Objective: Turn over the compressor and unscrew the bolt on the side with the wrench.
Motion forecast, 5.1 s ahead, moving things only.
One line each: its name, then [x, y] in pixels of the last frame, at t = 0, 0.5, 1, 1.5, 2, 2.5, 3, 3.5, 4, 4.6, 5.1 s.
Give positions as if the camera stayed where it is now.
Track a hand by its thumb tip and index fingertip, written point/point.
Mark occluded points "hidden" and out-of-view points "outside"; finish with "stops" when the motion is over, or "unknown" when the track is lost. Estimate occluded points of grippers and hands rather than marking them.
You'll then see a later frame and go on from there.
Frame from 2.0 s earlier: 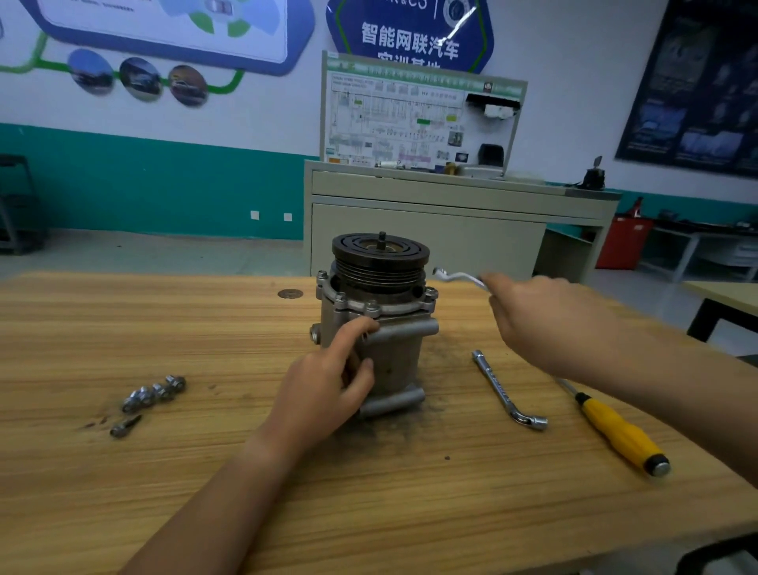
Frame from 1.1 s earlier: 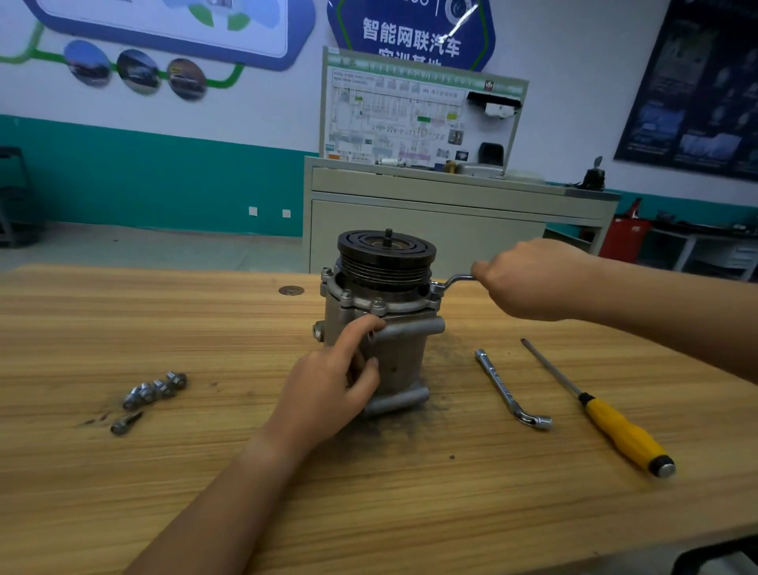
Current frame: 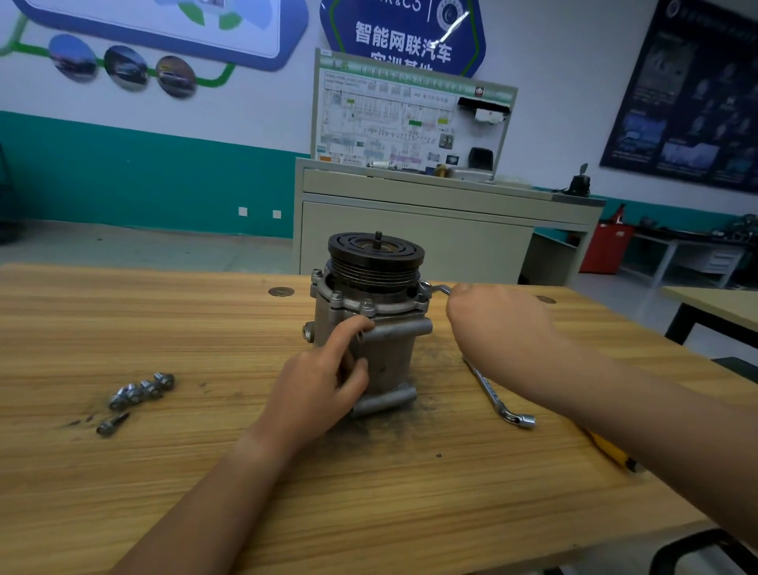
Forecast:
silver offset ring wrench: [491, 312] [506, 273] [432, 260] [503, 299] [497, 294] [452, 258] [504, 297] [504, 289] [473, 276] [463, 368] [462, 372]
short steel bolt: [425, 290] [425, 290] [425, 290] [425, 290] [425, 290] [425, 290] [425, 290] [425, 290] [425, 290] [396, 266] [357, 233]
left hand: [364, 360]/[373, 322] [365, 359]/[374, 322] [362, 362]/[373, 324] [366, 360]/[377, 321] [363, 361]/[378, 323] [365, 361]/[377, 323] [365, 362]/[378, 322] [365, 361]/[377, 324] [366, 356]/[378, 323] [424, 294]/[435, 287] [338, 246]/[349, 228]
right hand: [470, 315]/[455, 305] [473, 281]/[464, 279] [435, 267]/[416, 249] [468, 292]/[468, 303] [462, 296]/[461, 296] [456, 270]/[438, 259] [476, 285]/[469, 287] [467, 296]/[463, 286] [448, 259]/[444, 254] [457, 337]/[438, 337] [456, 343]/[436, 342]

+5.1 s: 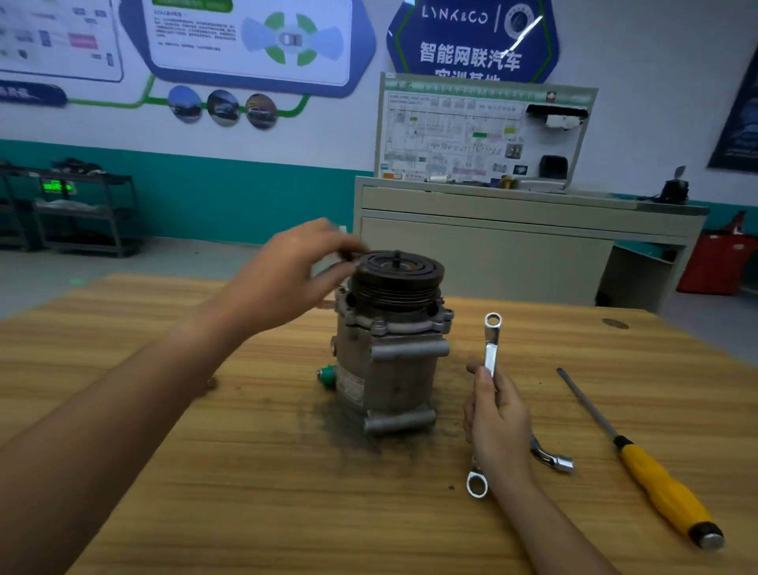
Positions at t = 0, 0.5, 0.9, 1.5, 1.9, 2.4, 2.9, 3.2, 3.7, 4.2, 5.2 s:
grey metal compressor with black pulley: [390, 344] [390, 344] [390, 344] [389, 344] [376, 348] [371, 350] [385, 349] [381, 349] [378, 350] [377, 350] [384, 352]
silver offset ring wrench: [487, 401] [487, 401] [488, 402] [486, 398] [486, 396] [469, 385] [521, 373] [513, 366] [532, 327] [479, 295] [526, 348]
short steel bolt: [352, 255] [141, 449] [147, 436] [161, 407] stops
left hand: [351, 265]/[364, 248] [148, 458]/[157, 449] [178, 415]/[186, 398] [368, 329]/[344, 270] [374, 345]/[334, 275] [387, 353]/[333, 284] [419, 351]/[336, 290] [410, 347]/[341, 292] [404, 355]/[335, 296] [400, 359]/[334, 298] [343, 334]/[308, 321]
right hand: [481, 368]/[460, 365] [475, 370]/[459, 385] [473, 374]/[467, 390] [473, 378]/[461, 383] [468, 381]/[460, 377] [445, 366]/[431, 319] [499, 363]/[460, 289] [495, 355]/[463, 293] [483, 334]/[469, 291] [471, 298]/[454, 275] [503, 333]/[477, 317]

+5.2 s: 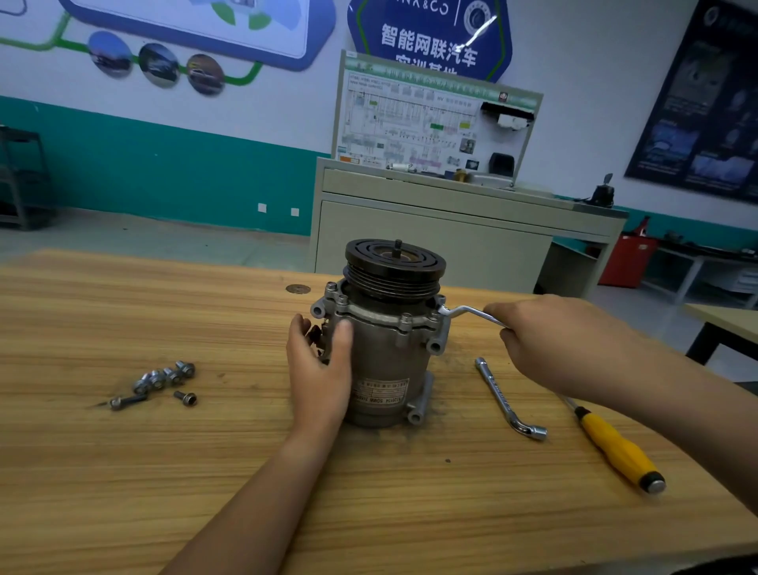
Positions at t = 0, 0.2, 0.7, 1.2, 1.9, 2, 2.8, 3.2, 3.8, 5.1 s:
silver offset ring wrench: [521, 330] [521, 329] [530, 331] [529, 324] [532, 343] [534, 335] [525, 334] [503, 296] [525, 313] [484, 283]
left hand: [343, 318]/[300, 304] [309, 334]/[308, 318] [318, 336]/[311, 318] [347, 342]/[322, 309] [346, 371]/[324, 311] [342, 366]/[322, 309] stops
right hand: [501, 316]/[474, 301] [502, 315]/[472, 300] [510, 321]/[489, 318] [499, 313]/[480, 313] [499, 331]/[470, 320] [502, 324]/[480, 323] [490, 334]/[480, 314] [498, 302]/[471, 287] [500, 305]/[489, 285] [466, 286]/[451, 268]

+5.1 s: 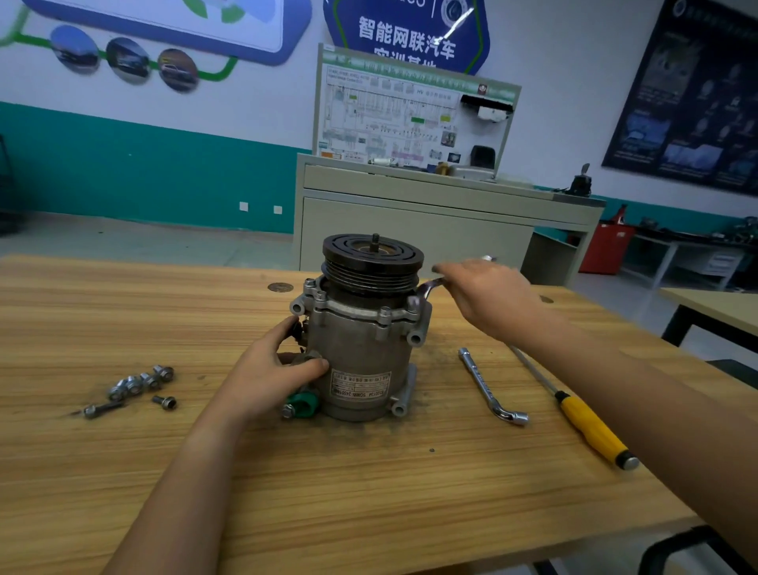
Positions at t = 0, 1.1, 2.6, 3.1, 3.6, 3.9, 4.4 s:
silver offset ring wrench: [462, 274] [503, 328] [519, 323] [530, 306] [521, 277] [514, 340] [512, 323]
left hand: [324, 357]/[299, 304] [337, 365]/[302, 322] [356, 380]/[298, 333] stops
right hand: [444, 278]/[430, 261] [487, 321]/[468, 317] [501, 322]/[483, 318] [494, 304]/[480, 275] [494, 273]/[485, 269] [489, 328]/[474, 323] [470, 320]/[480, 312]

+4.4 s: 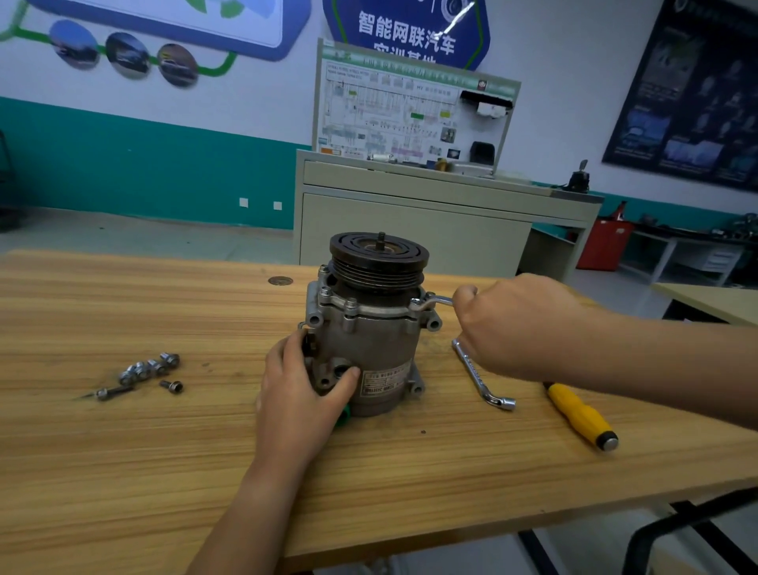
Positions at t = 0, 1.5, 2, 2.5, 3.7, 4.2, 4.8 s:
silver offset ring wrench: [497, 311] [503, 321] [496, 328] [497, 323] [444, 268] [503, 319] [505, 274]
right hand: [458, 308]/[468, 301] [494, 314]/[452, 283] [492, 321]/[445, 271] [478, 318]/[435, 283] [445, 273]/[421, 258] [481, 312]/[464, 305] [468, 284]/[470, 277]

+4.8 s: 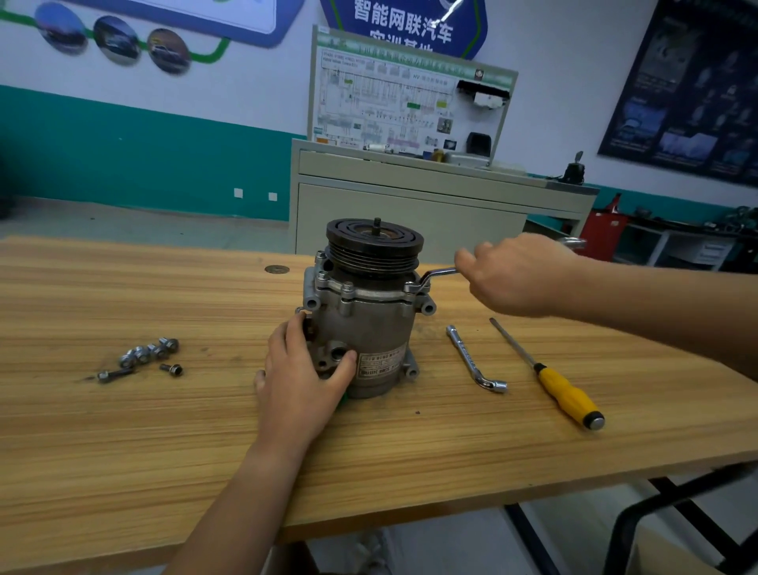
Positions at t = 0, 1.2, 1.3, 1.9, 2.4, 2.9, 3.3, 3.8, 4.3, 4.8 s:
silver offset ring wrench: [497, 260] [490, 309] [487, 303] [496, 293] [468, 264] [499, 307] [495, 297] [462, 256] [491, 312] [508, 281]
right hand: [461, 270]/[464, 263] [474, 300]/[458, 292] [477, 300]/[453, 288] [460, 289]/[451, 276] [463, 265]/[445, 256] [481, 300]/[478, 295] [479, 298]/[458, 276] [464, 261]/[450, 252] [476, 309]/[474, 311] [471, 285]/[487, 282]

